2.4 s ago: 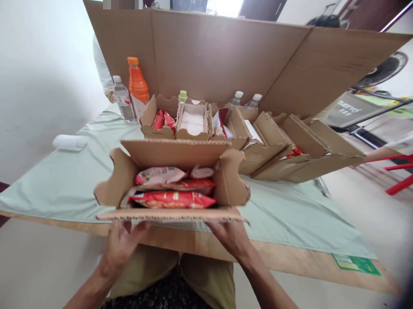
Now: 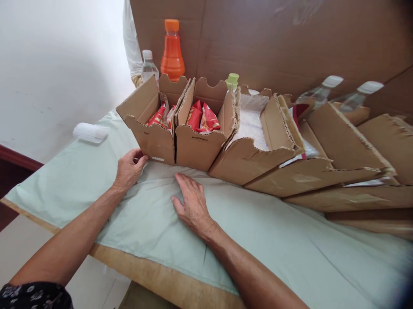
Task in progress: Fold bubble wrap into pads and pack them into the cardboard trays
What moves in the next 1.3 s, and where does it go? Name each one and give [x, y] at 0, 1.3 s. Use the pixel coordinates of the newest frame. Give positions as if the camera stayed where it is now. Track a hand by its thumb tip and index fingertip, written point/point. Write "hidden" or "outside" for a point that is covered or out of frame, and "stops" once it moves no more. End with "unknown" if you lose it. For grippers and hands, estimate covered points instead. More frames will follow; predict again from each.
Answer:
cardboard tray with red snack packets: [155, 122] [147, 126]
left hand: [146, 156]/[147, 154] [148, 216]/[150, 198]
right hand: [175, 197]/[174, 175] [142, 290]/[143, 256]

